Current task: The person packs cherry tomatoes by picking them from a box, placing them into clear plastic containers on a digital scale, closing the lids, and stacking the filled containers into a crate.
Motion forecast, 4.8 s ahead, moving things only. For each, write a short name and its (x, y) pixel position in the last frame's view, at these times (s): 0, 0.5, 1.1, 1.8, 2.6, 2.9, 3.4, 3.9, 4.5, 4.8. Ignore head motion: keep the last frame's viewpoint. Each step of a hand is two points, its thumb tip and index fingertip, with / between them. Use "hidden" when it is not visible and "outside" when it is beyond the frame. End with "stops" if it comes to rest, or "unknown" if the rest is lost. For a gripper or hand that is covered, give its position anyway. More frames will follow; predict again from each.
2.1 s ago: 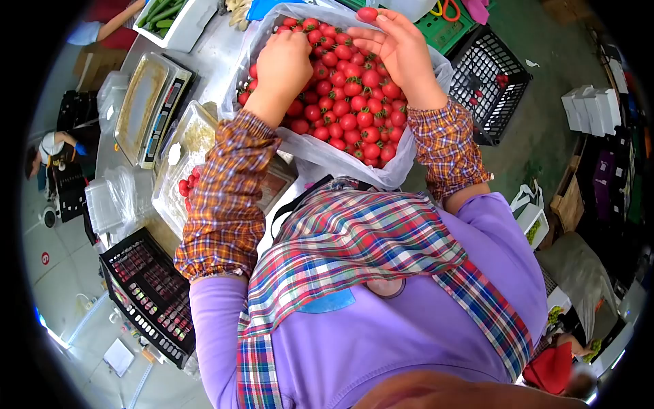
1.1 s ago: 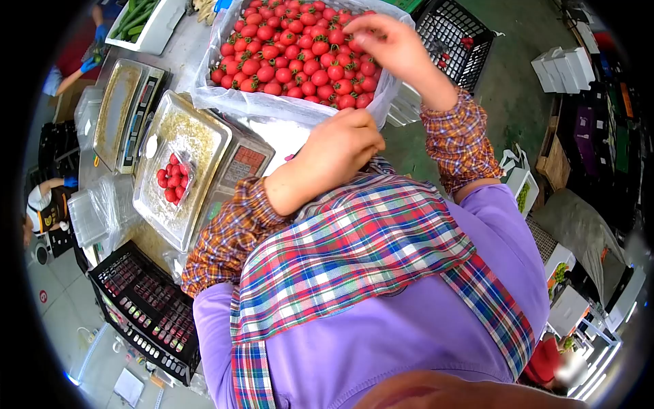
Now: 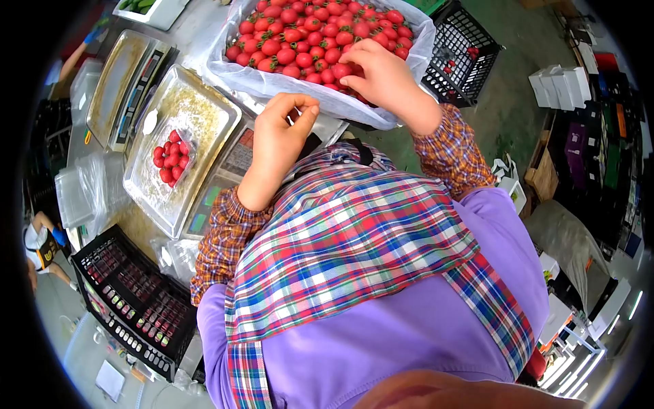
handful of red cherry tomatoes: hidden hidden hidden hidden hidden hidden (305, 17) (301, 35) (156, 183) (161, 181)
handful of red cherry tomatoes: (343, 72) (354, 84) (406, 62) (370, 28) (409, 23) (406, 24) (399, 26) (337, 60) (181, 145) (160, 133)
left hand: (315, 110)/(312, 104) (335, 88)/(334, 83) (355, 137)/(345, 134) (341, 34)/(349, 6) (339, 37)/(350, 15) (346, 40)/(348, 23) (288, 2)/(317, 2) (305, 24)/(311, 20) (148, 167)/(146, 155) (152, 174)/(147, 160)
right hand: (345, 79)/(344, 60) (352, 95)/(352, 76) (408, 32)/(396, 42) (370, 33)/(365, 20) (393, 32)/(393, 28) (381, 39)/(382, 24) (406, 14)/(386, 13) (327, 37)/(309, 34) (153, 159)/(160, 151) (161, 144)/(160, 135)

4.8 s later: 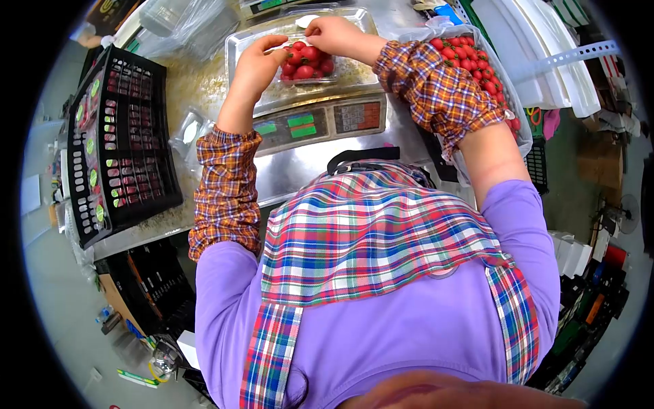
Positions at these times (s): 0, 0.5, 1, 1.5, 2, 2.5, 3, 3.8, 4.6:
clear plastic clamshell container with green label: (307, 61) (307, 61) (307, 61) (307, 61) (307, 61) (307, 61) (307, 61) (307, 61) (328, 51)
handful of red cherry tomatoes: (315, 35) (379, 35) (342, 49) (330, 55) (330, 55) hidden hidden hidden hidden
left hand: (285, 51)/(287, 38) (223, 76)/(224, 67) (228, 93)/(231, 84) (245, 91)/(245, 83) (187, 77)/(187, 70) (315, 50)/(310, 39) (296, 38)/(296, 37) (311, 53)/(303, 49) (289, 12)/(285, 16)
right hand: (305, 42)/(307, 36) (359, 13)/(355, 19) (329, 52)/(343, 43) (368, 15)/(356, 23) (383, 8)/(378, 1) (330, 49)/(328, 38) (334, 61)/(352, 59) (351, 56)/(353, 43) (355, 52)/(349, 38)

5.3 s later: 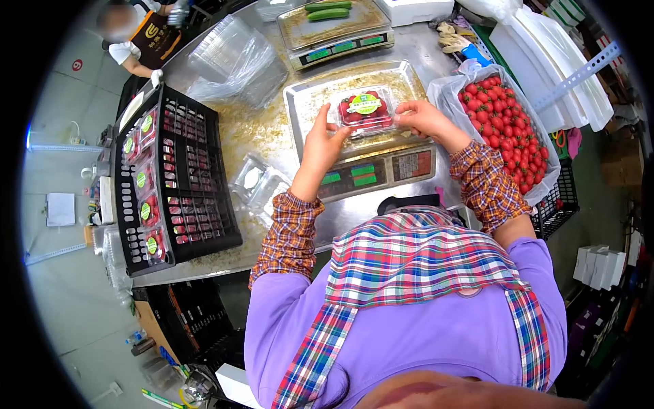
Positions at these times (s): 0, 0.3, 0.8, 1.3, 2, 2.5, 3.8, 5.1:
clear plastic clamshell container with green label: (364, 110) (365, 111) (367, 111) (309, 127) (117, 190) (136, 180) stops
clear plastic clamshell container with label: (260, 188) (260, 188) (260, 188) (260, 188) (260, 188) (260, 188) (260, 188) (368, 101)
left hand: (346, 129)/(331, 106) (342, 133)/(333, 121) (347, 135)/(340, 125) (303, 162)/(299, 126) (104, 201)/(113, 189) (122, 182)/(131, 179) (274, 189)/(271, 183) (378, 119)/(375, 118)
right hand: (394, 119)/(396, 115) (393, 126)/(396, 118) (396, 126)/(397, 115) (355, 152)/(354, 130) (413, 133)/(410, 124) (426, 145)/(425, 139) (430, 153)/(427, 147) (507, 146)/(508, 127)

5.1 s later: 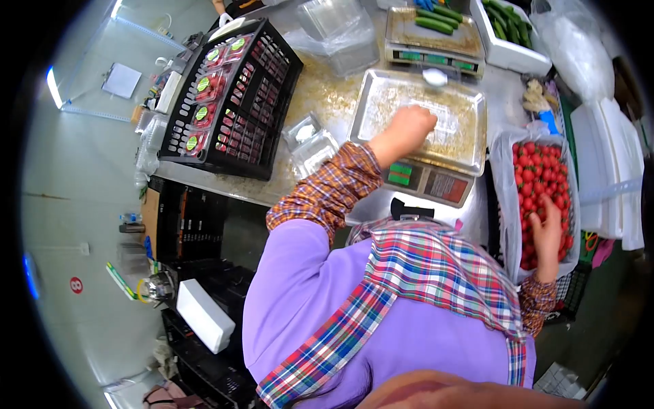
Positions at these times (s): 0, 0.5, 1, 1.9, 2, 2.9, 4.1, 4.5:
clear plastic clamshell container with label: (429, 110) (432, 112) (440, 119) stops
handful of red cherry tomatoes: hidden hidden hidden (552, 205) (549, 202) hidden (555, 177) hidden
handful of red cherry tomatoes: hidden hidden hidden (554, 242) (557, 242) (539, 241) (552, 235) (564, 232)
left hand: (429, 129)/(428, 127) (443, 142)/(442, 133) (530, 173)/(536, 161) (559, 197)/(560, 204) (559, 190)/(563, 198) (527, 236)/(535, 231) (570, 169)/(570, 183) (534, 218)/(541, 211)
right hand: (536, 214)/(544, 196) (526, 208)/(534, 197) (554, 207)/(552, 205) (568, 240)/(564, 228) (569, 240)/(567, 226) (537, 242)/(544, 240) (558, 236)/(553, 230) (562, 227)/(564, 226)

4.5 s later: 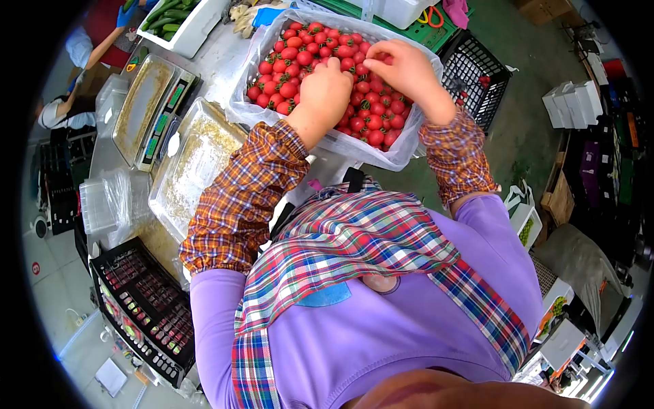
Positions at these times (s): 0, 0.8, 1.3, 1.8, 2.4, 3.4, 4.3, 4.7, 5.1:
handful of red cherry tomatoes: hidden hidden (269, 76) (185, 162) (184, 193) stops
handful of red cherry tomatoes: (382, 59) (399, 56) (372, 61) (329, 87) (267, 134) (188, 179) stops
handful of red cherry tomatoes: hidden hidden hidden hidden hidden hidden hidden (337, 48) (319, 53)
left hand: (344, 93)/(340, 81) (332, 86)/(320, 77) (288, 74)/(286, 81) (197, 151)/(196, 159) (190, 177)/(185, 167) (187, 171)/(178, 163) (300, 80)/(301, 51) (307, 76)/(305, 50) (285, 55)/(285, 53)
right hand: (369, 64)/(371, 58) (405, 34)/(388, 35) (361, 50)/(351, 45) (352, 68)/(336, 57) (248, 117)/(244, 122) (222, 116)/(217, 104) (318, 87)/(323, 72) (330, 58)/(331, 45) (310, 59)/(316, 48)

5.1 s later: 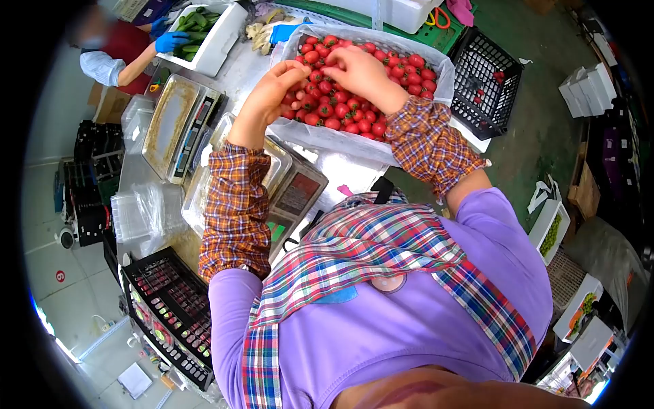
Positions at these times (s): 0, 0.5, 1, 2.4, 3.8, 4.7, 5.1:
handful of red cherry tomatoes: (290, 98) (285, 94) (280, 89) (193, 180) (212, 181) (183, 214) (212, 179)
handful of red cherry tomatoes: (335, 65) (339, 71) (360, 64) (251, 130) (236, 163) stops
left hand: (303, 70)/(303, 68) (312, 106)/(300, 99) (274, 67)/(291, 58) (186, 174)/(182, 169) (212, 175)/(202, 160) (175, 221)/(179, 213) (208, 182)/(207, 184)
right hand: (328, 71)/(332, 60) (339, 56)/(340, 55) (351, 39)/(332, 44) (214, 138)/(224, 141) (244, 133)/(233, 127) (335, 112)/(333, 97) (337, 99)/(340, 87)

